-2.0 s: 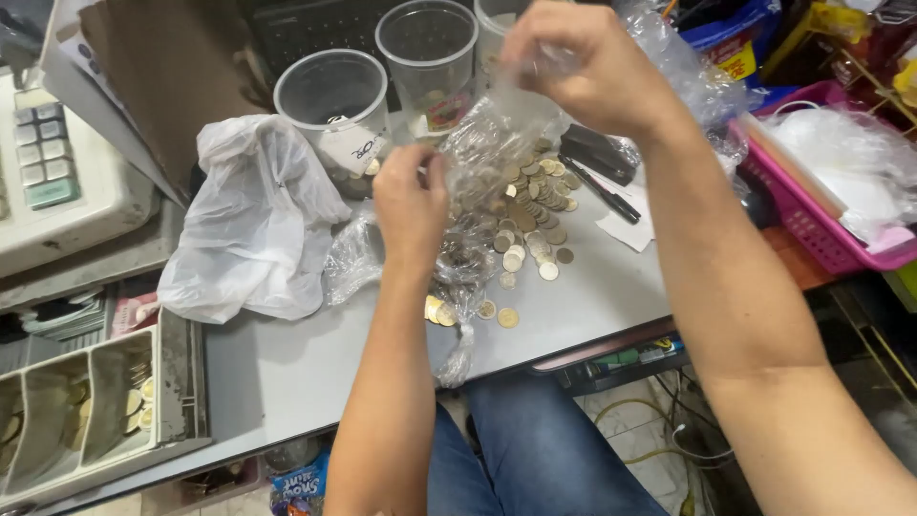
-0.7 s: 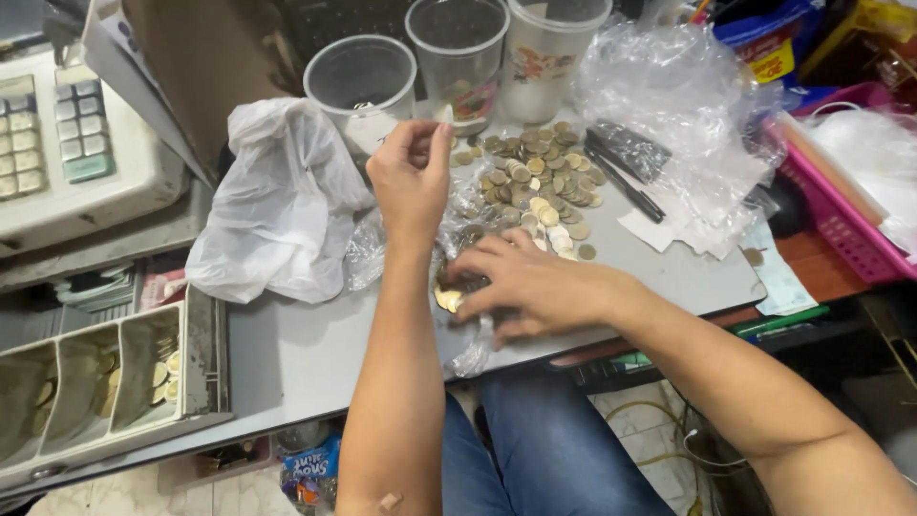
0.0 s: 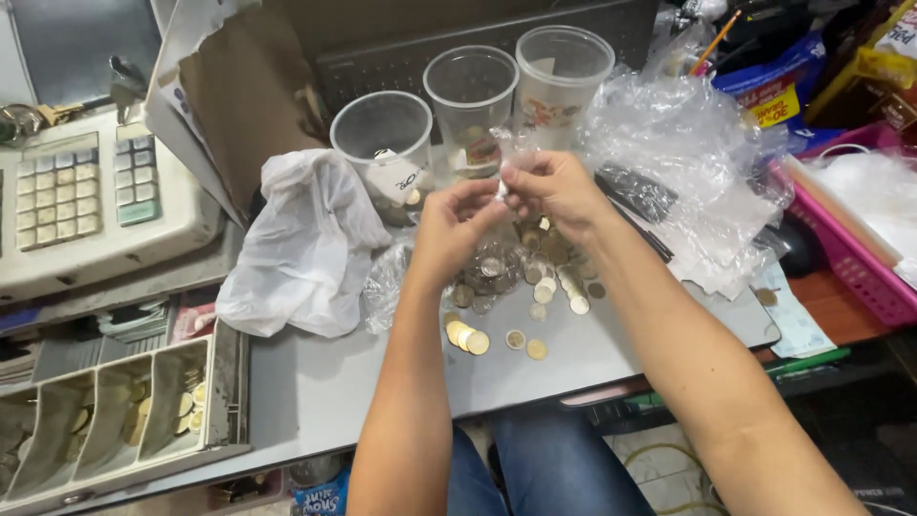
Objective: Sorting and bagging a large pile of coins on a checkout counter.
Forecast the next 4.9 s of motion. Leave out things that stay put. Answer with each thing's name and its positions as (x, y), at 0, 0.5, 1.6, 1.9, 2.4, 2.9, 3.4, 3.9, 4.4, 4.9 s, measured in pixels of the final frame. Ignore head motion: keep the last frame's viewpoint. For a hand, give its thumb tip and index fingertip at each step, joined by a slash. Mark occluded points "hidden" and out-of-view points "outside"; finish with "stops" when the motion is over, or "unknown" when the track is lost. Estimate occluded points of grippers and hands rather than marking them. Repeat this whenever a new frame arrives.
knotted clear plastic coin bag: (504, 208) (484, 216) (485, 222) (480, 231) (484, 226) (487, 236) (488, 222) (492, 222) stops
left hand: (510, 206)/(498, 181) (487, 196)/(484, 183) (477, 198)/(485, 201) (470, 201)/(477, 206) (465, 196)/(471, 198) (467, 202)/(471, 204) (475, 188)/(484, 184) (473, 198)/(470, 208) (470, 196)/(473, 202) (478, 202)/(478, 208)
right hand: (501, 170)/(506, 176) (490, 190)/(481, 182) (489, 192)/(497, 194) (486, 199)/(495, 198) (487, 183)/(481, 185) (480, 196)/(485, 195) (496, 182)/(494, 179) (487, 196)/(481, 190) (490, 185)/(491, 187) (491, 200)/(487, 192)

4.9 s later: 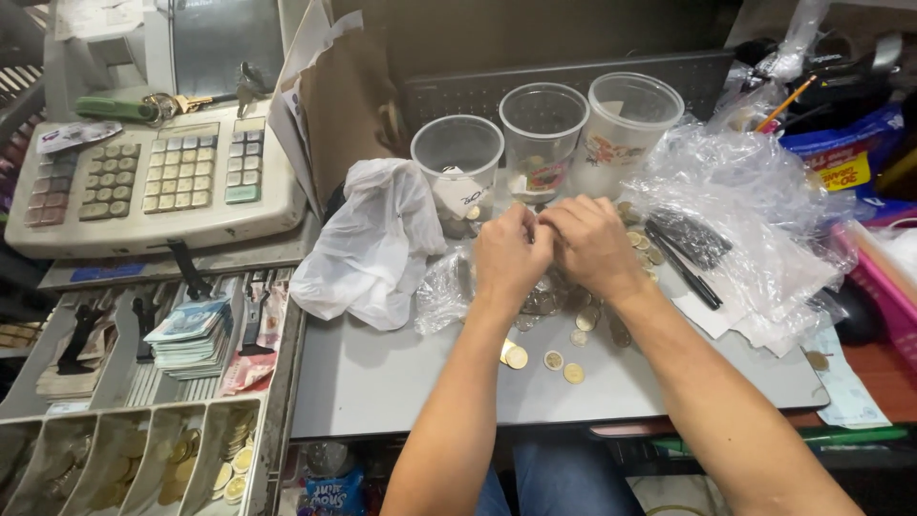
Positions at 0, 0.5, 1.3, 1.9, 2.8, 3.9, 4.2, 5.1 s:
knotted clear plastic coin bag: (549, 251) (546, 247) (545, 246) (544, 247) (585, 211) (534, 166) (496, 203) (583, 215)
left hand: (534, 230)/(534, 236) (528, 224)/(533, 229) (527, 223)/(532, 228) (531, 219)/(534, 226) (559, 242)/(568, 248) (523, 212)/(537, 205) (526, 192)/(553, 189) (537, 222)/(525, 173)
right hand: (546, 230)/(543, 221) (553, 214)/(552, 212) (555, 220)/(554, 221) (546, 220)/(544, 216) (667, 154)/(626, 152) (635, 159)/(615, 158) (555, 209)/(550, 208) (615, 177)/(604, 179)

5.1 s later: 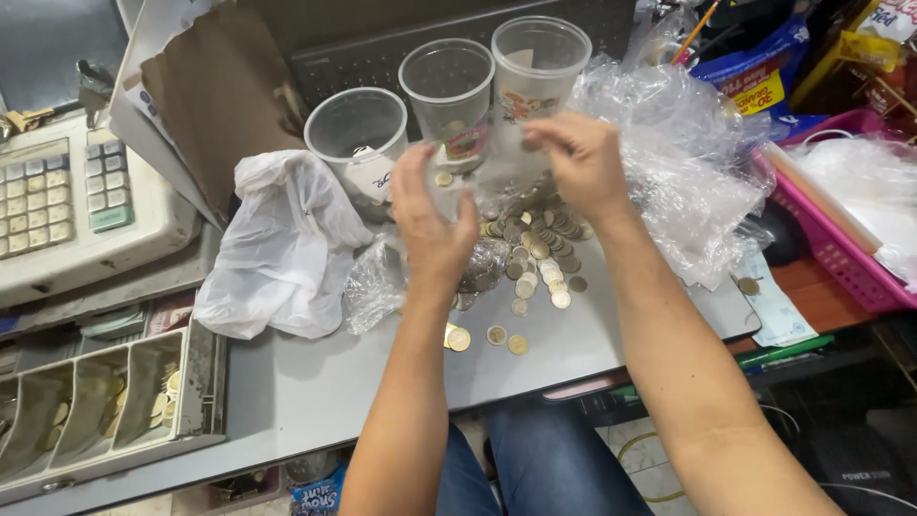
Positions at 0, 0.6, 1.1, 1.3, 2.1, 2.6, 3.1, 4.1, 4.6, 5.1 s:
knotted clear plastic coin bag: (504, 179) (503, 214) (508, 189) (514, 186) (514, 171) (521, 161) (557, 129) (689, 136) (688, 148) hidden
knotted clear plastic coin bag: (481, 265) (481, 265) (481, 265) (481, 265) (481, 265) (481, 265) (481, 265) (481, 265) (481, 265) (470, 245)
left hand: (457, 194)/(432, 143) (488, 191)/(489, 194) (486, 184)/(490, 182) (487, 182)/(491, 179) (486, 184)/(486, 171) (512, 225)/(498, 175) (454, 175)/(461, 191) (453, 177)/(451, 174) (433, 167)/(434, 159) (440, 164)/(440, 170)
right hand: (530, 133)/(519, 137) (523, 199)/(522, 200) (545, 137)/(527, 143) (551, 128)/(533, 130) (532, 127)/(522, 128) (565, 105)/(542, 105) (619, 90)/(640, 59) (670, 163)/(669, 148) (591, 172)/(600, 157) (463, 224)/(462, 200)

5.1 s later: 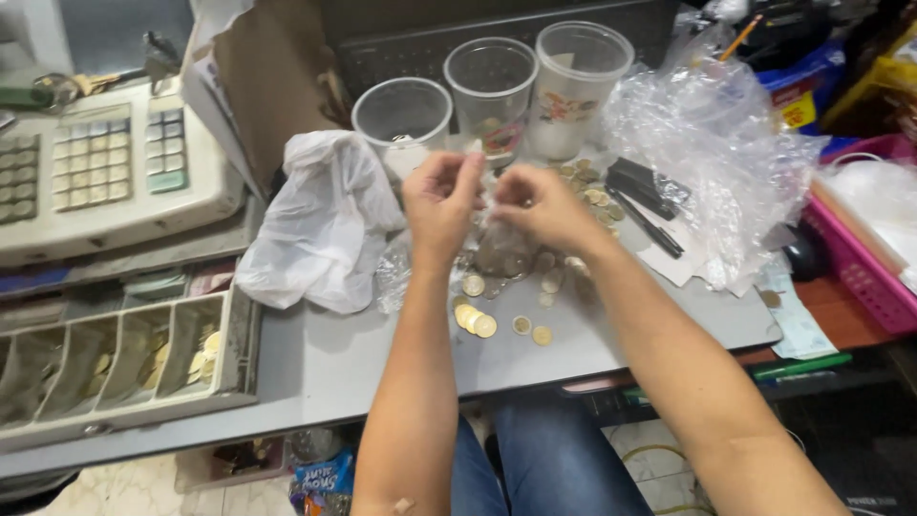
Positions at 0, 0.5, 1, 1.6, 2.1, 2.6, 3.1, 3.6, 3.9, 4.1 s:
knotted clear plastic coin bag: (500, 236) (508, 205) (510, 213) (507, 223) (510, 224) (508, 222) (499, 217) (509, 204) (507, 217) (507, 219)
left hand: (479, 156)/(478, 162) (501, 181)/(504, 174) (496, 187)/(496, 191) (506, 182)/(510, 180) (507, 186)/(511, 182) (498, 187)/(500, 191) (484, 187)/(485, 190) (502, 190)/(500, 189) (499, 193)/(497, 197) (494, 190)/(494, 196)
right hand: (493, 217)/(494, 194) (506, 191)/(504, 174) (509, 192)/(499, 179) (520, 186)/(522, 183) (514, 187)/(514, 185) (512, 189)/(513, 189) (498, 192)/(494, 186) (508, 188)/(512, 188) stops

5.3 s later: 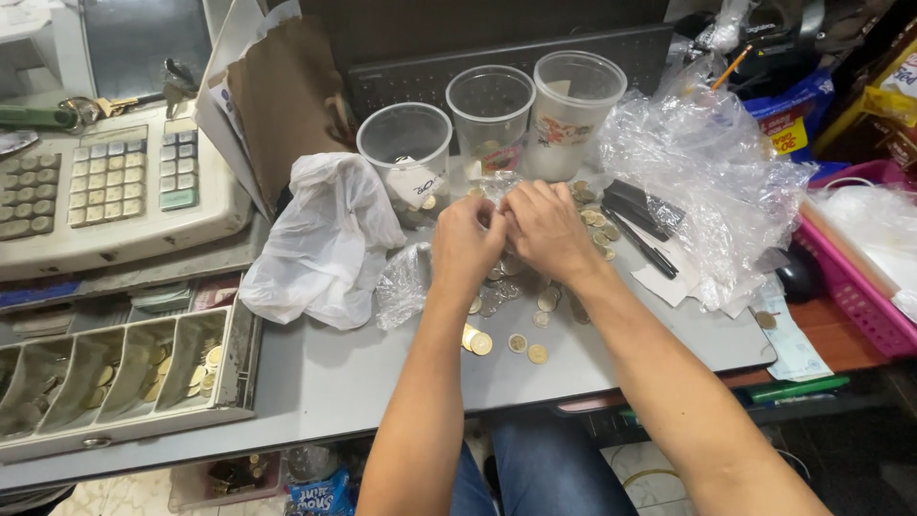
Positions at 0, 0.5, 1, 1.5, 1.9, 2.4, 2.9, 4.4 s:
knotted clear plastic coin bag: (502, 241) (498, 247) (497, 240) (502, 239) (497, 239) (504, 234) (506, 235) (559, 204)
left hand: (498, 217)/(496, 220) (481, 212)/(486, 214) (489, 207)/(491, 214) (490, 216)/(494, 221) (485, 213)/(488, 221) (490, 214)/(492, 220) (494, 216)/(496, 218) (521, 212)/(520, 215)
right hand: (501, 213)/(508, 215) (503, 207)/(504, 207) (500, 205)/(499, 204) (515, 202)/(512, 204) (503, 208)/(496, 205) (517, 196)/(510, 197) (514, 197)/(511, 197) (671, 129)/(666, 128)

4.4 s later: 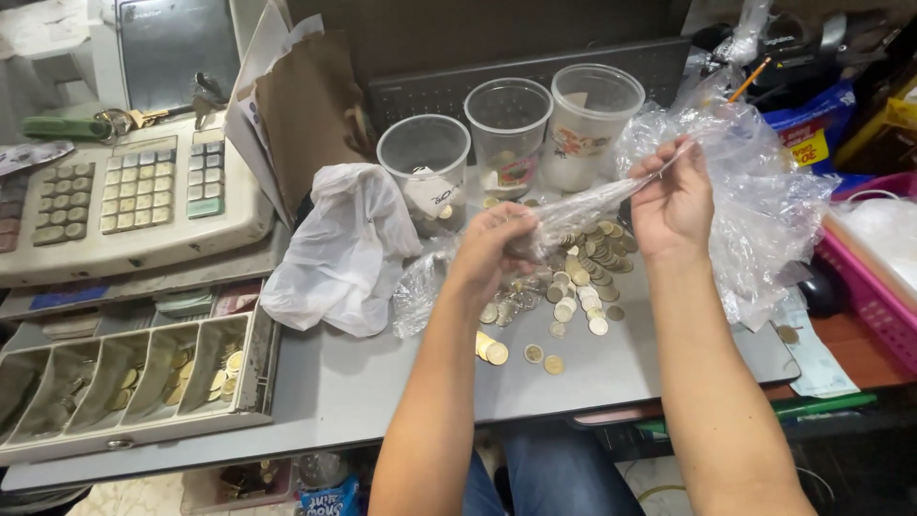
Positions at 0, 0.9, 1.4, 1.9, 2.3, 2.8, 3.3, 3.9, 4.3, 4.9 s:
knotted clear plastic coin bag: (573, 215) (526, 250) (536, 246) (526, 245) (535, 247) (534, 243) (534, 228) (536, 242) (562, 222) (602, 175)
left hand: (536, 222)/(535, 225) (540, 255)/(519, 204) (525, 227)/(524, 215) (514, 219)/(509, 221) (529, 238)/(523, 236) (503, 205)/(500, 211) (506, 205)/(507, 207) (514, 198)/(517, 200) (558, 237)/(538, 202) (532, 219)/(534, 220)
right hand: (687, 142)/(683, 141) (518, 229)/(516, 227) (552, 185)/(551, 189) (527, 224)/(531, 222) (539, 198)/(541, 205) (571, 188)/(567, 187) (559, 185)/(554, 187) (519, 221)/(522, 211) (563, 176)/(556, 176) (640, 140)/(662, 150)

